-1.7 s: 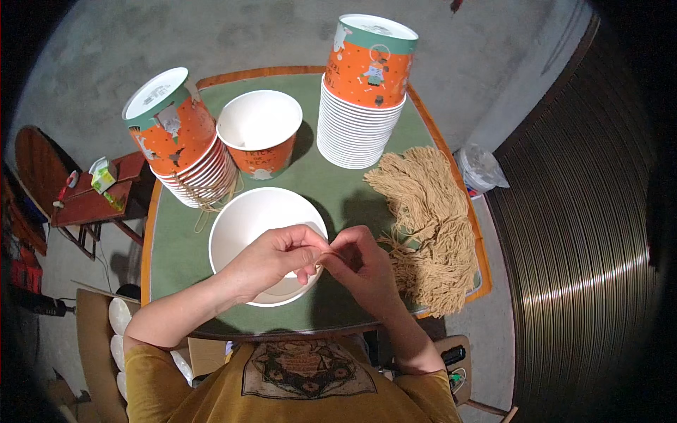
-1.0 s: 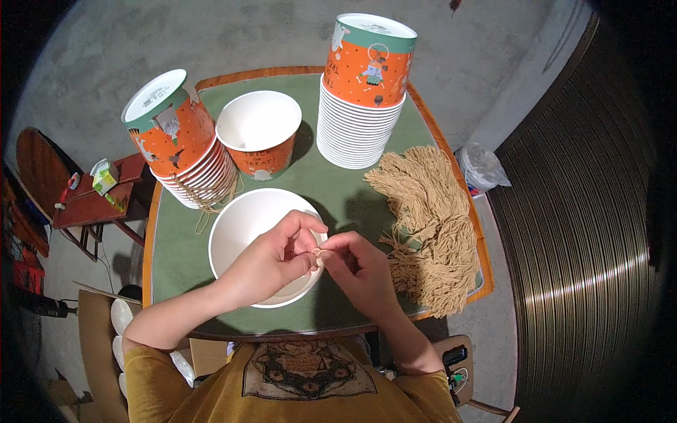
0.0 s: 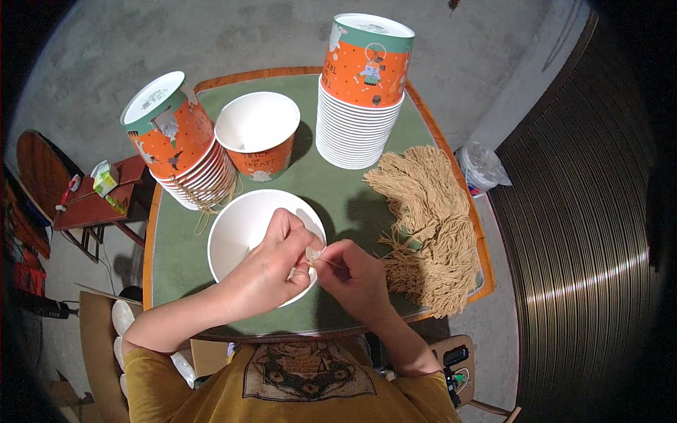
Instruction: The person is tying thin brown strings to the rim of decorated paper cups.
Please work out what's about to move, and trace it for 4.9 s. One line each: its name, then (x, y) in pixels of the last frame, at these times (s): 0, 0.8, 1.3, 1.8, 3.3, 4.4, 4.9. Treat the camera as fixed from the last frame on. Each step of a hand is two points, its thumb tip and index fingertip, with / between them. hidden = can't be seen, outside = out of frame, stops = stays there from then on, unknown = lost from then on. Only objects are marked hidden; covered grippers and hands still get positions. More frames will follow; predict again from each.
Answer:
left hand: (303, 268)/(317, 245) (303, 261)/(307, 255) (303, 267)/(317, 252) (307, 252)/(315, 252) (308, 264)/(307, 256) (310, 262)/(304, 248) (309, 257)/(307, 234)

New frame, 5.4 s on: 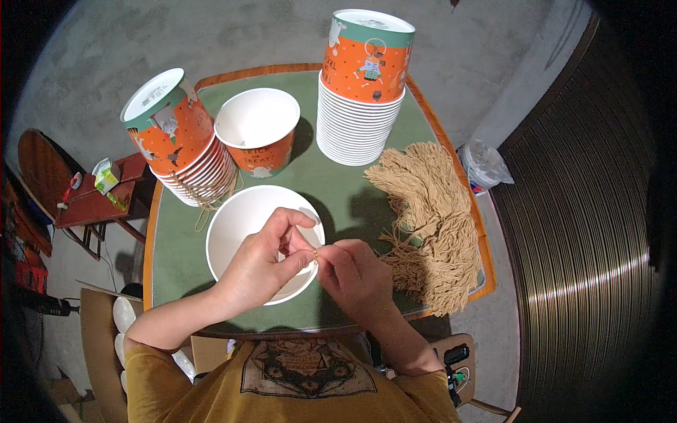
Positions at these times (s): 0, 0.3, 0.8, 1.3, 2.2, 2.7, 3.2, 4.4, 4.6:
orange decorated paper cup: (260, 237) (261, 237) (259, 237) (260, 237) (259, 236) (261, 238) (262, 237) (272, 215) (268, 207)
thin brown string: (316, 253) (320, 254) (319, 253) (321, 254) (321, 258) (323, 261) (324, 267) (311, 277) (296, 282)
left hand: (310, 254)/(308, 228) (316, 258)/(314, 231) (312, 256)/(311, 228) (314, 258)/(313, 231) (314, 263)/(319, 232) (311, 266)/(314, 245) (311, 264)/(308, 258) (266, 286)/(274, 267) (246, 265)/(252, 249)
right hand: (324, 259)/(327, 252) (324, 257)/(330, 255) (323, 256)/(328, 251) (327, 258)/(330, 254) (324, 259)/(331, 254) (330, 264)/(334, 258) (332, 271)/(335, 266) (320, 288)/(326, 283) (305, 296)/(304, 293)

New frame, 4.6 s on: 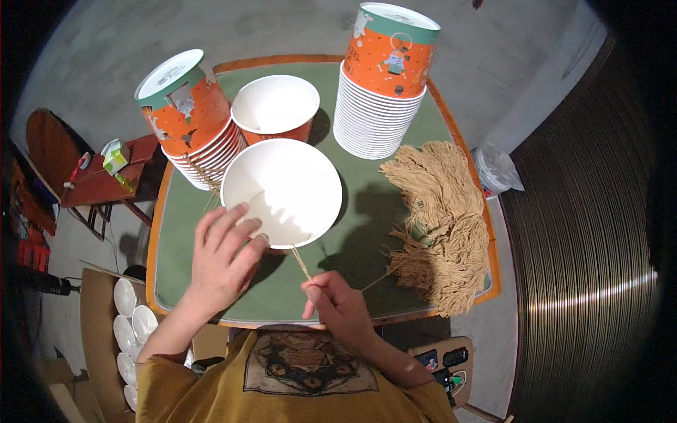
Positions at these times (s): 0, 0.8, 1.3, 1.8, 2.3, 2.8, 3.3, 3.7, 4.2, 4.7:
orange decorated paper cup: (281, 195) (269, 202) (279, 199) (276, 197) (284, 225) (271, 218) (271, 218) (271, 218) (266, 210) (262, 207)
thin brown string: (306, 273) (274, 296) (267, 298) (272, 282) (342, 216) (321, 205) (339, 201) (337, 205) (309, 180) (302, 177)
left hand: (256, 252)/(263, 236) (270, 267)/(282, 268) (262, 256)/(272, 256) (312, 298)/(321, 276) (243, 231)/(227, 238) (333, 273)/(319, 235) (328, 248)/(332, 227) (323, 262)/(316, 235) (252, 234)/(258, 224) (247, 229)/(256, 224)
right hand: (314, 287)/(313, 284) (281, 318)/(281, 311) (279, 323)/(276, 316) (295, 351)/(296, 328) (447, 223)/(440, 229) (364, 186)/(347, 178) (365, 230)/(368, 209) (354, 238)/(353, 231) (317, 248)/(317, 244) (300, 250)/(305, 241)

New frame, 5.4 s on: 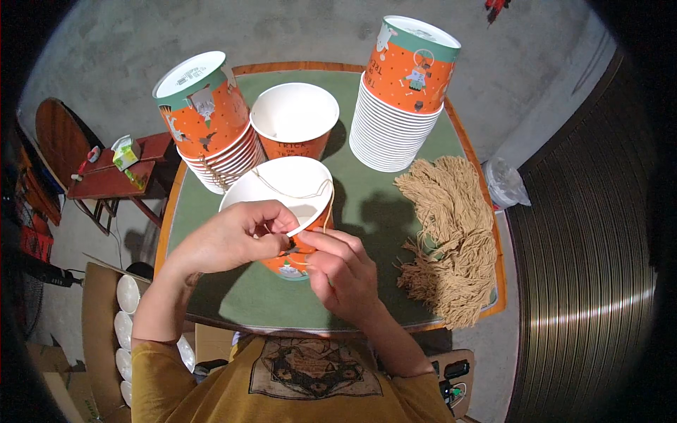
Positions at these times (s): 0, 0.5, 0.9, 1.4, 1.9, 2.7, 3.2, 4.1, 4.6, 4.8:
orange decorated paper cup: (282, 215) (283, 215) (284, 215) (283, 211) (281, 208) (280, 211) (284, 215) (297, 220) stops
thin brown string: (331, 190) (335, 190) (335, 190) (333, 193) (319, 199) (329, 191) (328, 196) (336, 234) (342, 230) (345, 229)
left hand: (280, 244)/(293, 237) (285, 248)/(294, 237) (287, 250)/(294, 236) (291, 244)/(314, 232) (303, 240)/(302, 237) (298, 242)/(304, 220) (309, 242)/(314, 235) (330, 242)/(329, 236) (338, 241)/(344, 240) (339, 241)/(347, 240)
right hand: (311, 262)/(316, 255) (322, 253)/(330, 247) (321, 252)/(329, 246) (323, 250)/(329, 243) (319, 245)/(319, 241) (317, 244)/(328, 240) (320, 252)/(330, 245) (339, 249)/(342, 245) (339, 249)/(346, 245) (340, 249)/(349, 243)

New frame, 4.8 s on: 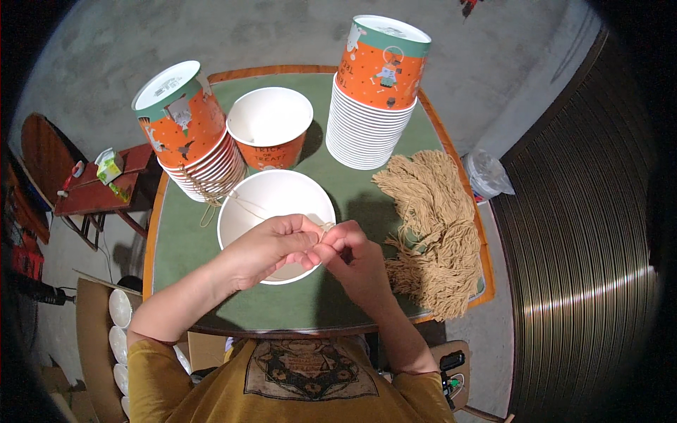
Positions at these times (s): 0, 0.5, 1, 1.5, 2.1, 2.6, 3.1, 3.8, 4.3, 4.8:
thin brown string: (324, 228) (330, 234) (317, 208) (326, 239) (326, 242) (334, 234) (323, 212) (331, 238) (328, 241) (321, 245)
left hand: (318, 240)/(327, 239) (323, 237)/(323, 242) (326, 240)/(328, 248) (325, 236)/(329, 242) (320, 244)/(325, 238) (334, 250)/(332, 246) (330, 242)/(328, 248) (326, 239)/(329, 239) (317, 247)/(323, 234) (313, 252)/(320, 238)
right hand: (320, 248)/(329, 242) (337, 236)/(339, 231) (340, 223)/(343, 214) (320, 254)/(328, 249) (333, 247)/(341, 236) (341, 236)/(340, 234) (341, 240)/(350, 234) (320, 260)/(324, 254) (329, 248)/(335, 238) (324, 249)/(334, 245)

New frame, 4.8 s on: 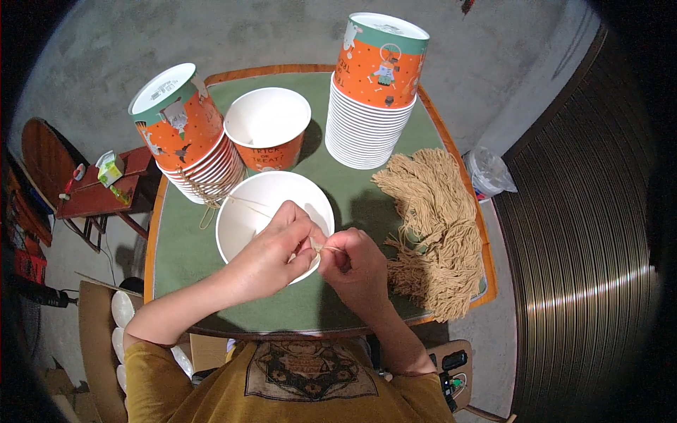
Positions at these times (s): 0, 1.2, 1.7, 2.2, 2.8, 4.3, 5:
orange decorated paper cup: (273, 222) (273, 223) (273, 223) (273, 223) (274, 223) (279, 218) (290, 208)
thin brown string: (319, 246) (328, 244) (323, 245) (326, 249) (330, 253) (309, 249) (305, 262)
left hand: (311, 254)/(318, 240) (319, 251)/(318, 229) (319, 251)/(318, 232) (312, 252)/(315, 239) (317, 255)/(318, 251) (296, 274)/(307, 256) (280, 284)/(283, 286)
right hand: (323, 251)/(333, 246) (329, 247)/(336, 240) (327, 252)/(334, 246) (331, 259)/(338, 251) (326, 266)/(336, 251) (319, 287)/(325, 283) (291, 303)/(289, 296)

